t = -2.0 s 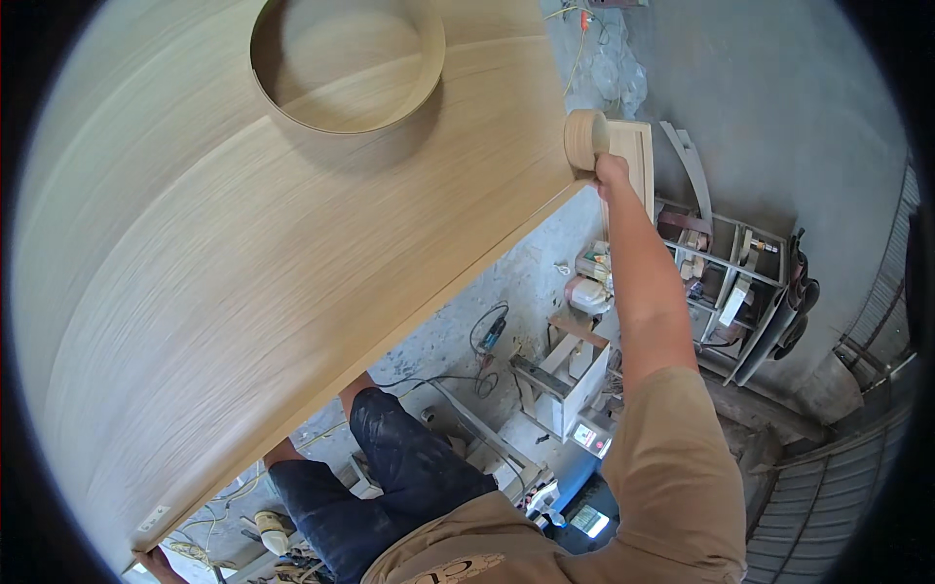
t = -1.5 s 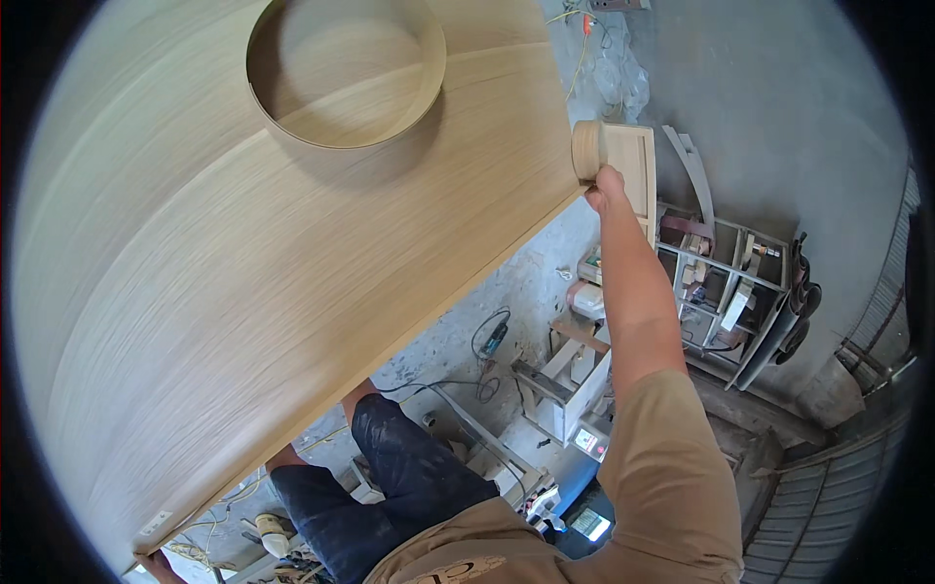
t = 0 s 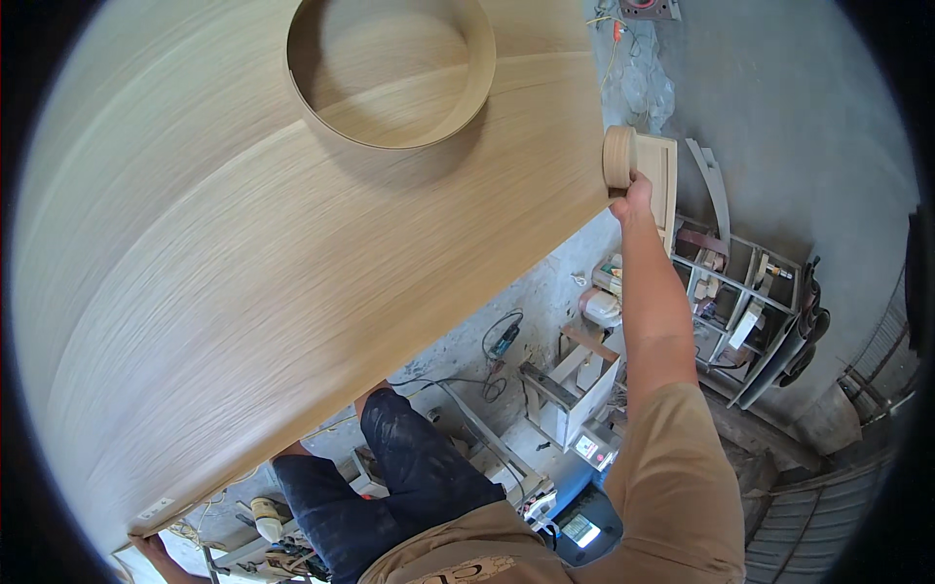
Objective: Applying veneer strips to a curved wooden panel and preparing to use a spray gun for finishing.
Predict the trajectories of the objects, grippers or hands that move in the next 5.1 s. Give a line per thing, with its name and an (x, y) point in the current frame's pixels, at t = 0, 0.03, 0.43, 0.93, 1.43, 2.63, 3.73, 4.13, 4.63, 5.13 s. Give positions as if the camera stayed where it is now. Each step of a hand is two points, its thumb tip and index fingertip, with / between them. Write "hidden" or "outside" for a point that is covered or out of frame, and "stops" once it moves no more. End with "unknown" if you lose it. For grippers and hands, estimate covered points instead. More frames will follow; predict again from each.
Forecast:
thick roll of wood veneer: (619, 158) (620, 157) (630, 160) (536, 251) (255, 399) stops
long wood veneer strip: (377, 372) (377, 372) (384, 396) (348, 546) hidden (315, 540) (298, 429) (286, 428) (290, 491) (275, 474)
left hand: (117, 511)/(120, 503) (118, 511)/(120, 503) (118, 510)/(121, 502) (123, 499)/(126, 483) unknown
right hand: (629, 166)/(613, 159) (630, 166)/(614, 159) (645, 167)/(632, 164) (618, 261)/(625, 206) unknown

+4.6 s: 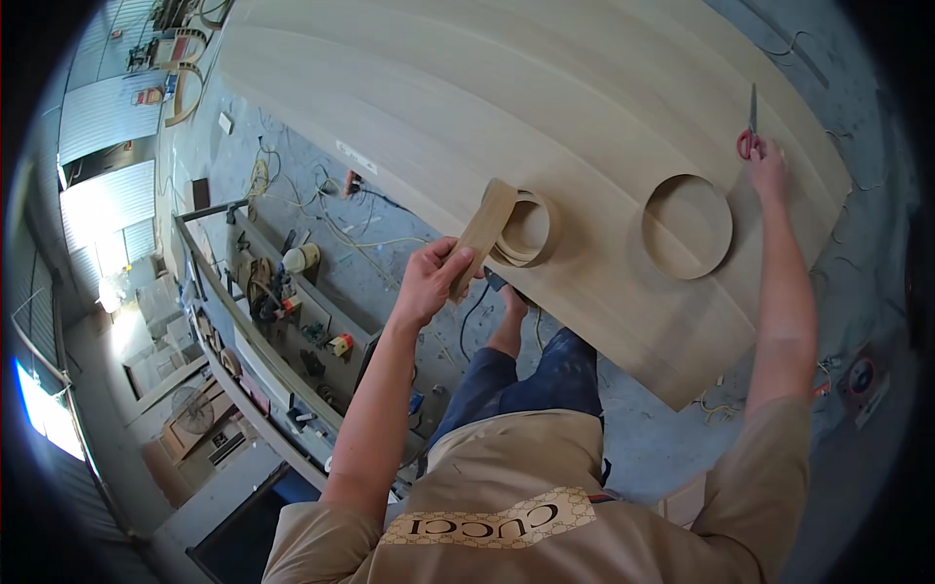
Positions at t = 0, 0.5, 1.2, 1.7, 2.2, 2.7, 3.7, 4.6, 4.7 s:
long wood veneer strip: (472, 251) (478, 242) (465, 245) (463, 248) (462, 253) (455, 256) (454, 289) (429, 296) (429, 294)
red-handled scissors: (751, 128) (743, 119) (673, 163) (520, 272) (504, 260) (532, 255) (612, 287) (481, 329) (499, 323)
left hand: (469, 248)/(478, 252) (472, 252)/(477, 252) (465, 239)/(472, 244) (467, 235)/(472, 241) (468, 244)/(470, 254) (459, 240)/(463, 251) (424, 268)/(427, 271) (488, 312)/(493, 300) (484, 316)/(483, 304)
right hand: (752, 147)/(757, 137) (736, 135)/(746, 136) (676, 201)/(670, 168) (525, 301)/(522, 285) (513, 289)/(509, 272) (529, 287)/(532, 250) (602, 308)/(630, 289) (506, 352)/(508, 330) (514, 336)/(517, 312)

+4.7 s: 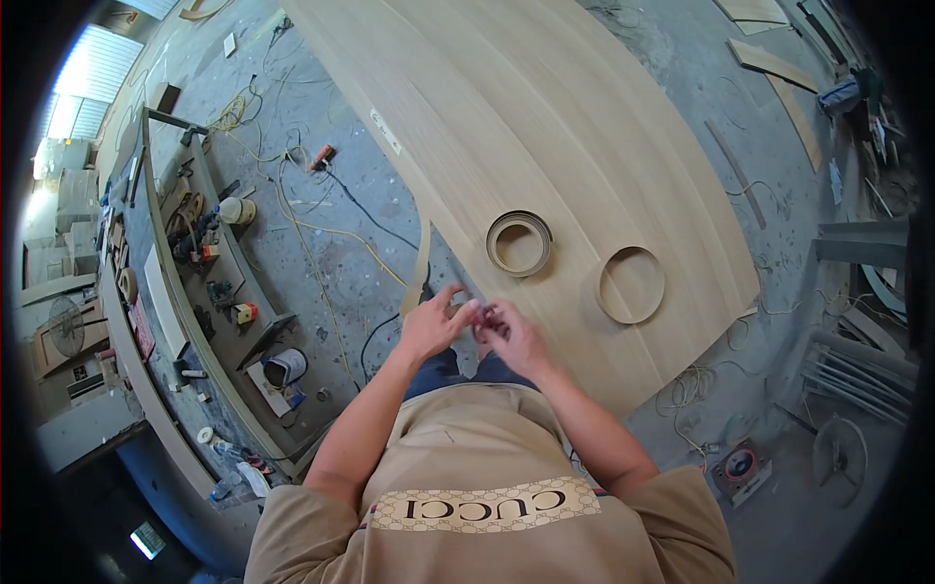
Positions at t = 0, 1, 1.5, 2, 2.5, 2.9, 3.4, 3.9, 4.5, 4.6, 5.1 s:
thick roll of wood veneer: (519, 244) (467, 248) (212, 405) (223, 412) stops
long wood veneer strip: (419, 270) (319, 269) (303, 312) (294, 333) (236, 292) (255, 299) (246, 292) (163, 387) (179, 349) (185, 337) (169, 409)
red-handled scissors: (475, 314) (463, 234) (222, 411) (215, 414) stops
left hand: (466, 303)/(458, 296) (343, 331)/(345, 324) (338, 328)/(344, 328) (313, 340)/(320, 334) (288, 348)/(291, 341) (261, 314)/(248, 295) (278, 359)/(268, 332) (200, 400)/(166, 369) (201, 420)/(164, 380) (194, 398)/(162, 367) (196, 399)/(131, 391)
right hand: (485, 328)/(491, 309) (474, 265)/(464, 243) (220, 406)/(219, 404) (215, 411)/(215, 407) (236, 345)/(233, 326) (277, 342)/(287, 341) (226, 265)/(243, 255) (156, 407)/(127, 386) (183, 288)/(188, 284) (197, 299)/(202, 293) (175, 428)/(150, 383)

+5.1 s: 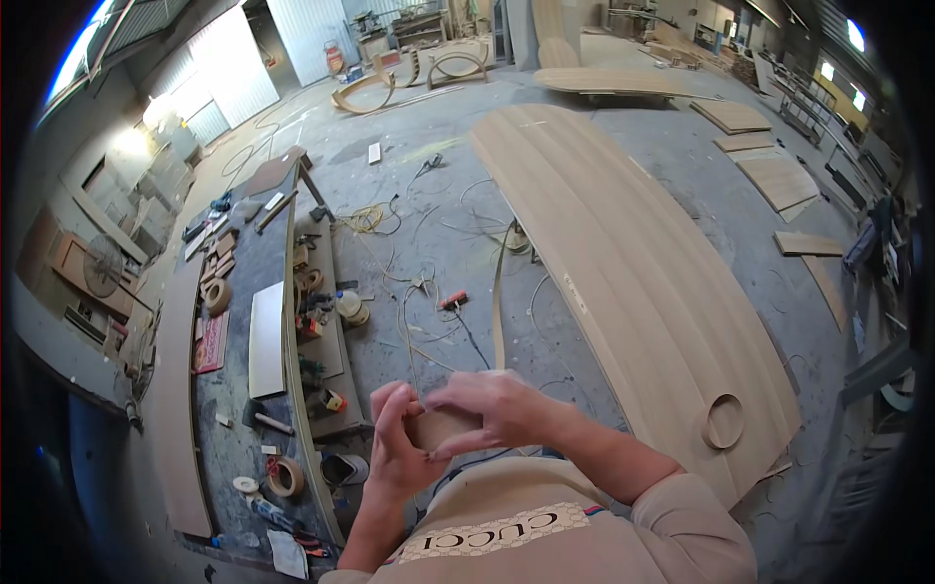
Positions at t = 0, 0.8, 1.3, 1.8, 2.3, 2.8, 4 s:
long wood veneer strip: (443, 429) (454, 393) (450, 402) (455, 374) (476, 393) (491, 407) (511, 362)
left hand: (460, 433)/(402, 388) (439, 423)/(410, 379) (465, 424)/(424, 380) (448, 401)/(422, 370) (458, 400)/(430, 356) (484, 435)/(471, 383) (492, 381)/(473, 368)
right hand: (444, 450)/(432, 393) (502, 411)/(482, 351) (465, 443)/(444, 377) (476, 411)/(477, 337) (532, 431)/(518, 352) (493, 452)/(490, 378) (555, 323)/(547, 289)

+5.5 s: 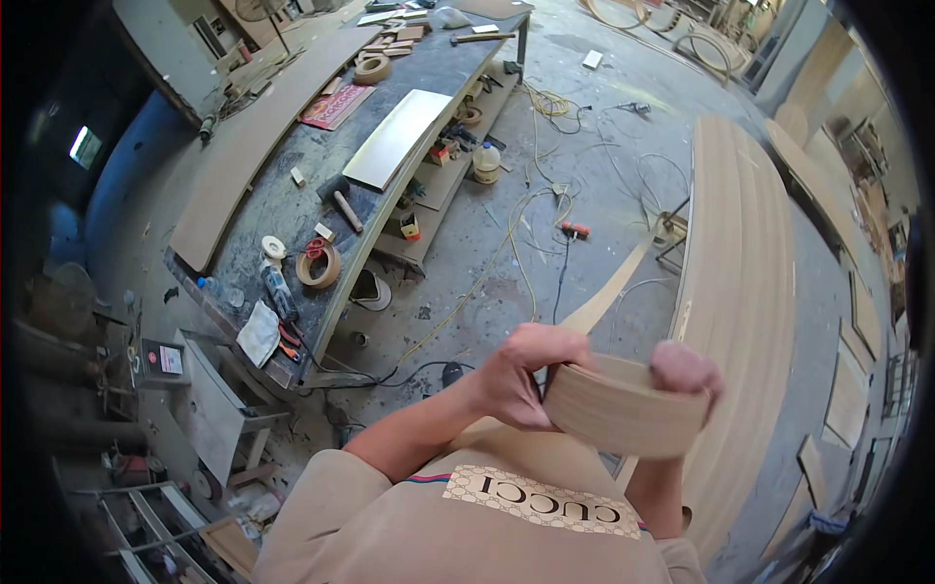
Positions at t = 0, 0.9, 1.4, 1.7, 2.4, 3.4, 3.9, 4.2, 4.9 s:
long wood veneer strip: (625, 406) (650, 410) (696, 459) (664, 416) (654, 439) (483, 355) (474, 366) (493, 359) (583, 382)
left hand: (584, 418)/(588, 377) (606, 414)/(619, 392) (663, 456)/(679, 398) (633, 437)/(643, 410) (632, 460)/(631, 436) (457, 392)/(458, 342) (434, 387)/(441, 339) (496, 381)/(485, 327) (555, 403)/(565, 347)
right hand: (725, 398)/(676, 401) (701, 402)/(688, 387) (746, 461)/(726, 455) (704, 407)/(692, 406) (693, 425)/(674, 410) (535, 327)/(521, 333) (551, 329)/(538, 357) (479, 400)/(499, 330) (563, 424)/(591, 330)

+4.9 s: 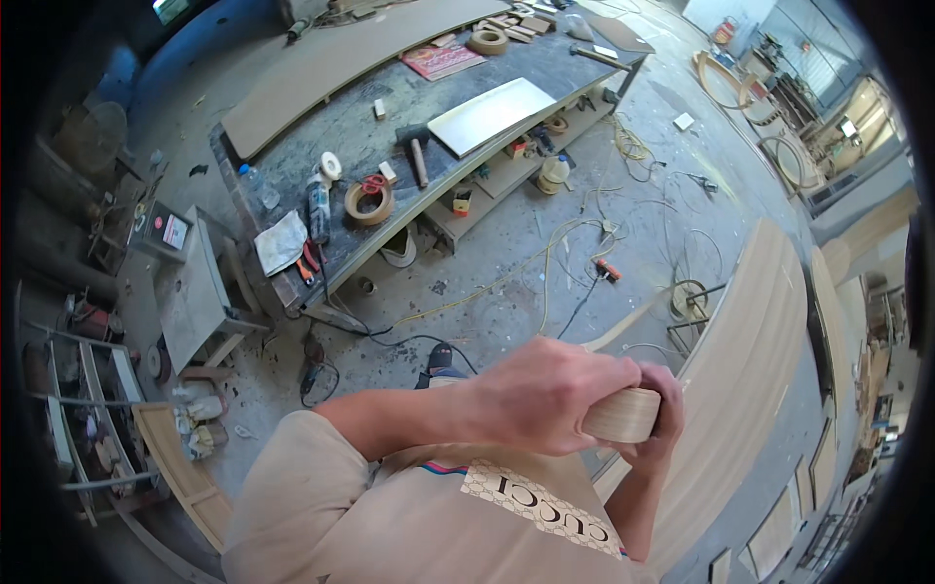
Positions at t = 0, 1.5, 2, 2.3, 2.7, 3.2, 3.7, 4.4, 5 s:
long wood veneer strip: (621, 415) (663, 386) (665, 373) (645, 365) (672, 388) (703, 390) (693, 405) (663, 386) (691, 396)
left hand: (594, 425)/(628, 379) (634, 391)/(635, 342) (595, 333)/(613, 294) (545, 276)/(558, 248) (549, 299)/(574, 270) (652, 365)/(675, 303) (688, 445)/(698, 368) (662, 396)/(665, 361) (666, 407)/(680, 327)
right hand: (584, 446)/(637, 371) (669, 430)/(713, 368) (686, 447)/(721, 391) (674, 459)/(705, 421) (709, 477)/(737, 436) (724, 440)/(755, 387) (694, 425)/(719, 366) (671, 408)/(697, 368) (699, 424)/(727, 382)

